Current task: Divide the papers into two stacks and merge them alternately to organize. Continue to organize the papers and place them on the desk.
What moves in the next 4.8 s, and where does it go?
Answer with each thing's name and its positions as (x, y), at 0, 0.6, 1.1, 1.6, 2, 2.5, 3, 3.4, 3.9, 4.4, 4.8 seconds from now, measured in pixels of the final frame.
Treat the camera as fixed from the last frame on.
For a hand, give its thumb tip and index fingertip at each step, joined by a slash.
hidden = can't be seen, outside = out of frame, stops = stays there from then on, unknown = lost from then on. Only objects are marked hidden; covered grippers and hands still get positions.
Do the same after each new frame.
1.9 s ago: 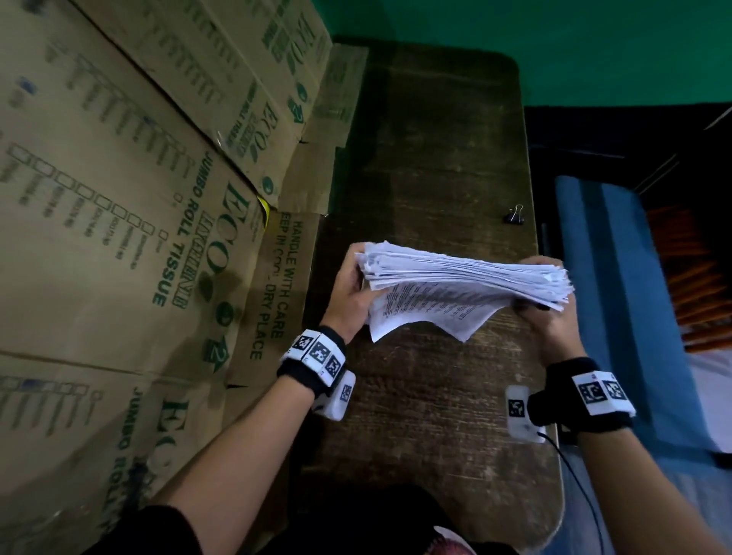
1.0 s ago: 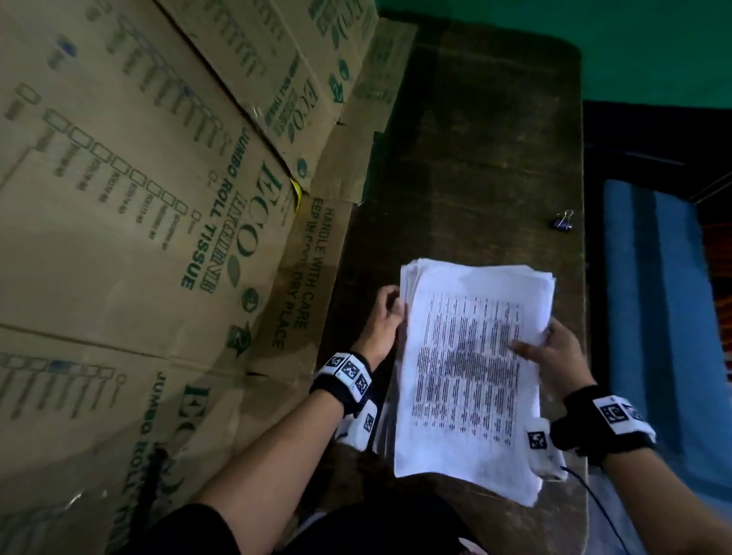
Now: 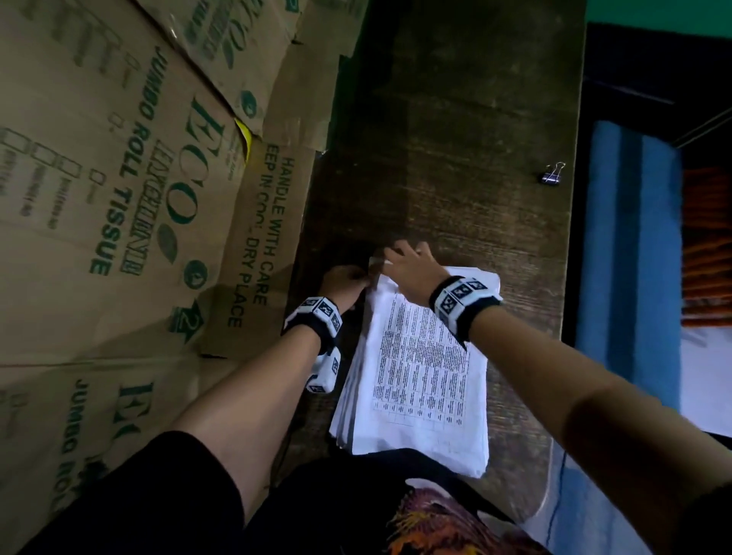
stack of printed white papers: (421, 368) (419, 366) (420, 370) (421, 368) (423, 369) (421, 368) (415, 366) (399, 365) (403, 385) stops
stack of printed white papers: hidden hidden hidden hidden hidden (381, 275) (358, 255) (270, 198) (417, 196) (487, 291) (476, 259)
left hand: (372, 277)/(371, 285) (372, 279)/(371, 283) (377, 282)/(374, 284) (387, 296)/(373, 279) (399, 303)/(391, 292) (388, 307)/(379, 293) (336, 257)/(328, 247) (220, 190)/(208, 183) (334, 211)/(320, 190) (399, 299)/(408, 255) (412, 246)/(408, 230)
right hand: (401, 285)/(382, 265) (400, 285)/(380, 267) (412, 298)/(401, 286) (417, 291)/(400, 289) (424, 289)/(407, 293) (419, 285)/(399, 288) (406, 270)/(382, 278) (393, 269)/(380, 241) (470, 204)/(480, 187) (561, 317)/(583, 264) (526, 265)/(537, 244)

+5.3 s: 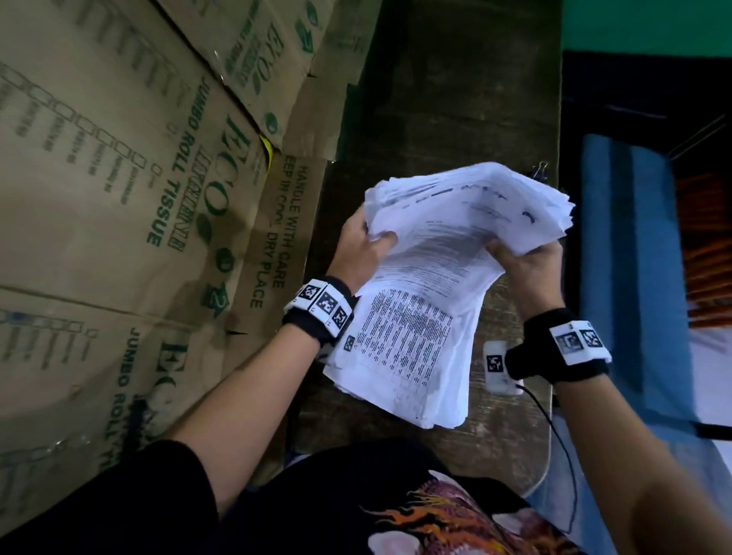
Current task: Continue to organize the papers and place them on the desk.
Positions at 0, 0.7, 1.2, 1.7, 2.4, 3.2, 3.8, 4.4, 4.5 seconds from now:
stack of printed white papers: (457, 229) (432, 263) (360, 280) (359, 234) (431, 282) (461, 261) (476, 216) (473, 205) (470, 213)
left hand: (393, 235)/(392, 202) (394, 266)/(389, 237) (346, 250)/(333, 250) (309, 202)/(312, 201) (408, 279)/(371, 257) (402, 236)/(390, 219) (416, 221)/(409, 190) (409, 240)/(402, 214) (404, 244)/(394, 219)
right hand: (487, 242)/(496, 226) (490, 257)/(491, 239) (502, 301)/(500, 289) (461, 303)/(461, 288) (469, 303)/(478, 280) (518, 254)/(538, 224) (510, 244)/(522, 234) (475, 284)/(484, 264) (475, 286)/(490, 265)

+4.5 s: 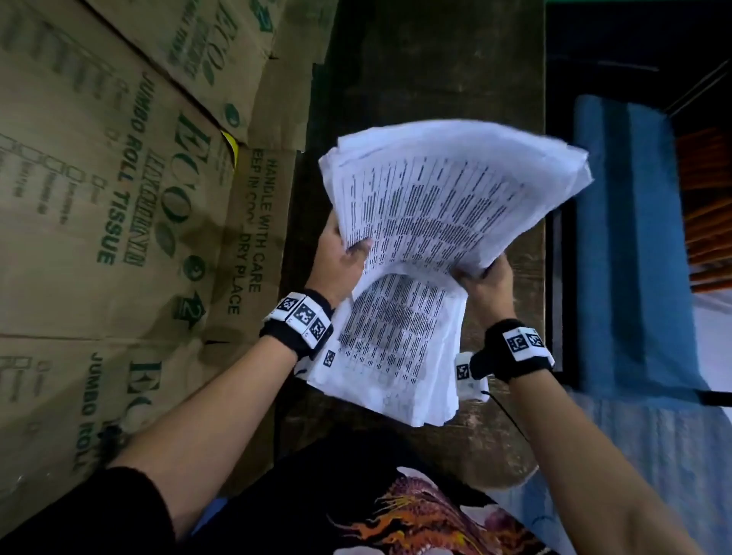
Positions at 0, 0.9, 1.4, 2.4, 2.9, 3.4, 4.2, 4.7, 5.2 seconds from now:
stack of printed white papers: (391, 343) (391, 343) (392, 319) (343, 315) (340, 309) (351, 314) (395, 324) (404, 316) (410, 301)
stack of printed white papers: (444, 200) (425, 222) hidden hidden hidden hidden hidden hidden hidden
left hand: (374, 240)/(362, 213) (367, 290)/(365, 244) (336, 328)/(350, 312) (329, 350)/(335, 311) (329, 346)/(334, 313) (324, 357)/(339, 330) (354, 361)/(328, 351) (363, 258)/(341, 263) (370, 288)/(345, 241)
right hand: (457, 276)/(471, 252) (466, 287)/(468, 258) (439, 336)/(447, 316) (368, 348)/(335, 337) (354, 335)/(341, 340) (363, 344)/(340, 350) (449, 359)/(474, 354) (453, 267)/(476, 272) (440, 285)/(473, 262)

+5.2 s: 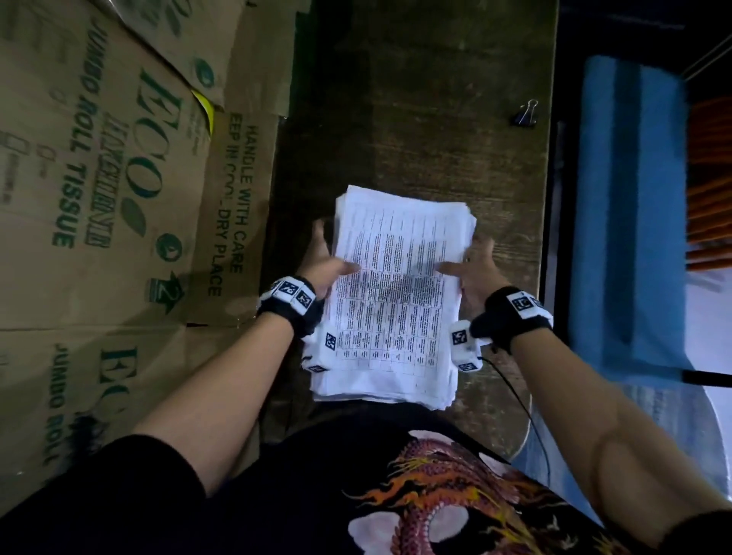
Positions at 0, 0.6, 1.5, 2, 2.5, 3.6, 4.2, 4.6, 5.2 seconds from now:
stack of printed white papers: (395, 295) (441, 185) (418, 202) (408, 205) (412, 188) (425, 229) (407, 217) (408, 239) (391, 305)
left hand: (357, 271)/(331, 220) (365, 203)/(331, 173) (352, 211)/(342, 178) (356, 223)/(338, 177) (341, 243)/(332, 221) (348, 282)/(333, 269) (341, 219)/(325, 179) (348, 221)/(327, 172) (347, 247)/(336, 240)
right hand: (431, 268)/(466, 243) (477, 217)/(495, 188) (457, 218)/(476, 183) (449, 231)/(466, 195) (443, 220)/(463, 194) (448, 247)/(465, 220) (470, 233)/(499, 181) (465, 225)/(487, 179) (432, 236)/(449, 238)

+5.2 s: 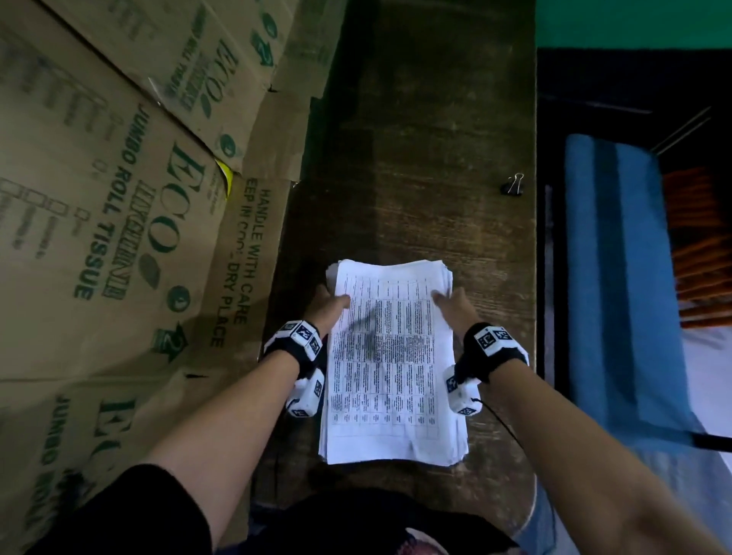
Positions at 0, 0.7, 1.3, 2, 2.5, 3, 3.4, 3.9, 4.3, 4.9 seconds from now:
left hand: (350, 302)/(339, 295) (347, 274)/(352, 265) (356, 277)/(361, 266) (353, 278)/(360, 266) (352, 311)/(328, 298) (333, 399)/(311, 395) (337, 433)/(320, 424) (344, 429)/(326, 420) (339, 426)/(322, 409) (344, 287)/(322, 303)
right hand: (431, 292)/(447, 294) (414, 289)/(417, 265) (424, 274)/(426, 267) (427, 286)/(436, 280) (430, 308)/(455, 313) (433, 389)/(458, 381) (430, 433)/(458, 408) (427, 431)/(452, 434) (426, 429)/(455, 426) (451, 316)/(469, 313)

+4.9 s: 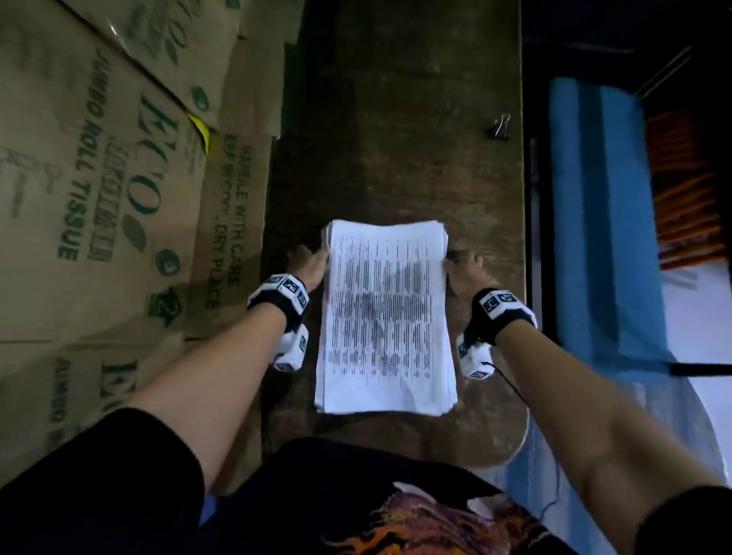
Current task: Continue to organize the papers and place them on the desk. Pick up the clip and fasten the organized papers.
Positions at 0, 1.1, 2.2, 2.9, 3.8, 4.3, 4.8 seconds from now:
stack of printed white papers: (385, 316) (387, 287) (400, 307) (399, 333) (397, 337) (395, 328) (396, 320)
black binder clip: (500, 129) (500, 129) (406, 224) (398, 235) (396, 249) (398, 241) (409, 228)
left hand: (336, 239)/(315, 259) (350, 216)/(332, 188) (368, 236)/(377, 223) (368, 257)/(374, 238) (364, 261)/(378, 248) (373, 257)/(352, 227) (378, 243)/(366, 248)
right hand: (443, 263)/(460, 260) (497, 128)/(504, 109) (414, 227)/(410, 217) (406, 240)/(408, 228) (401, 244)/(407, 234) (410, 240)/(410, 243) (412, 271)/(413, 254)

